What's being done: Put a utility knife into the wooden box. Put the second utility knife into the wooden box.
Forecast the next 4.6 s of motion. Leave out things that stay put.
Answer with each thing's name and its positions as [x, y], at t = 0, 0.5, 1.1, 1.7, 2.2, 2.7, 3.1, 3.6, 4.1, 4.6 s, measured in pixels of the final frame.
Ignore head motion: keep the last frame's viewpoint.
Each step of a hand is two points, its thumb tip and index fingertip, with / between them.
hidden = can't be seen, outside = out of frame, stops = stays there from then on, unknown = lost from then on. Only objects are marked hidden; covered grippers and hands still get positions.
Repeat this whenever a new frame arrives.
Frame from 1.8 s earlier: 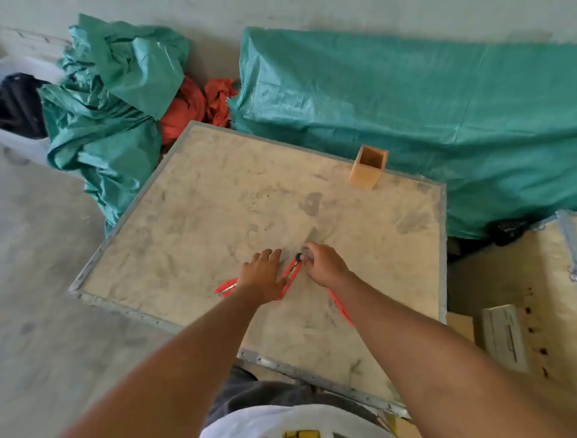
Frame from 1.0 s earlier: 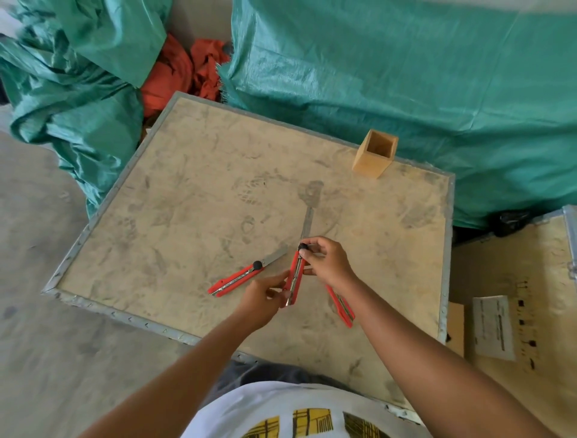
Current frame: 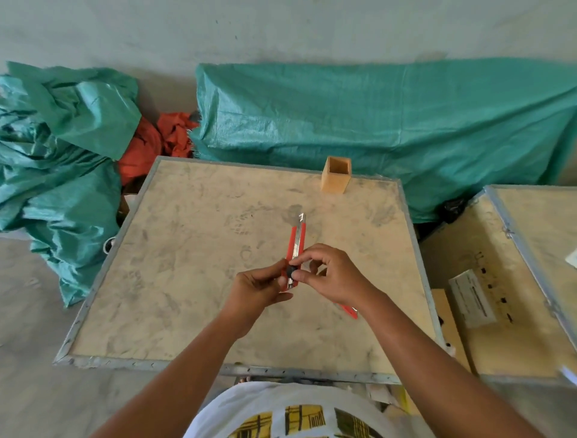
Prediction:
red utility knife: [296, 249] [292, 247] [334, 212] [354, 154] [345, 170] [349, 165] stops
red utility knife: [246, 304] [246, 304] [246, 304] [246, 304] [246, 304] [246, 304] [246, 304] [258, 299] [262, 272] [262, 243]
left hand: [285, 281]/[290, 263] [277, 277]/[284, 257] [321, 236]/[326, 217] [344, 164]/[345, 151] [334, 179]/[337, 167] [308, 207]/[303, 198] [251, 282]/[247, 271] [240, 309]/[251, 298] [243, 286]/[253, 260] [245, 262]/[250, 244]
right hand: [292, 274]/[290, 263] [283, 270]/[286, 257] [339, 214]/[337, 200] [358, 155]/[357, 147] [354, 166]/[351, 157] [324, 212]/[323, 203] [271, 282]/[271, 273] [260, 287]/[261, 282] [269, 247]/[268, 240] [256, 262]/[255, 253]

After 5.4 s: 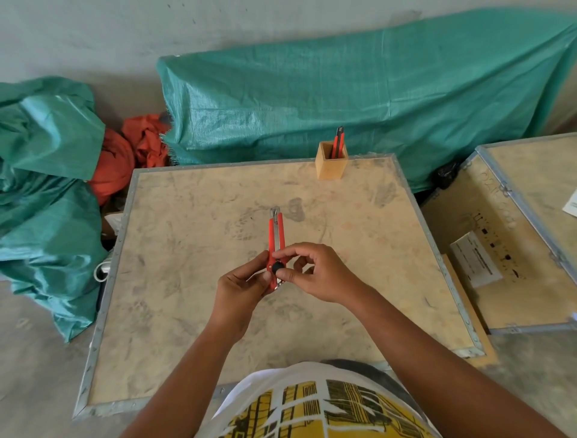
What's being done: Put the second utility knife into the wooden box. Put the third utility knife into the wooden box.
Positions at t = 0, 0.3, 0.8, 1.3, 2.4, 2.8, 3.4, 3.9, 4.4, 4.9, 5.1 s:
red utility knife: [276, 247] [286, 244] [338, 177] [343, 133] [327, 147] stops
red utility knife: [358, 281] [358, 281] [358, 281] [358, 281] [358, 281] [358, 281] [357, 296] [360, 280] [335, 279] [312, 255] [310, 246]
left hand: [269, 277]/[268, 254] [280, 272]/[278, 250] [330, 198]/[334, 177] [336, 146]/[343, 132] [336, 196]/[324, 183] [347, 285]/[330, 270] [356, 310]/[361, 291] [380, 301]/[362, 277] [340, 304]/[334, 279] [310, 282]/[311, 255] [305, 271]/[307, 247]
right hand: [278, 273]/[275, 259] [289, 264]/[289, 253] [347, 184]/[341, 168] [351, 136]/[345, 125] [354, 210]/[348, 201] [359, 268]/[345, 263] [354, 283]/[349, 277] [358, 260]/[353, 257] [346, 293]/[337, 285] [316, 278]/[311, 265] [305, 271]/[312, 259]

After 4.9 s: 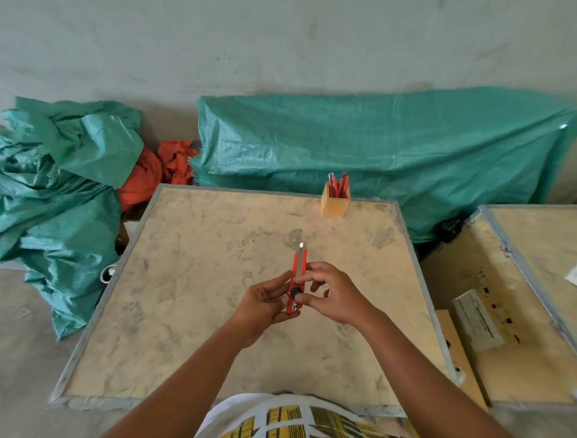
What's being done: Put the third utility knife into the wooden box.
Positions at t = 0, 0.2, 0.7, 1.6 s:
red utility knife: [298, 276] [296, 267] [324, 250] [355, 168]
left hand: [290, 301]/[296, 276] [287, 289]/[294, 268] [312, 272]/[323, 252] [347, 187]/[338, 171]
right hand: [296, 298]/[294, 284] [287, 289]/[295, 280] [324, 255]/[325, 246] [356, 175]/[355, 168]

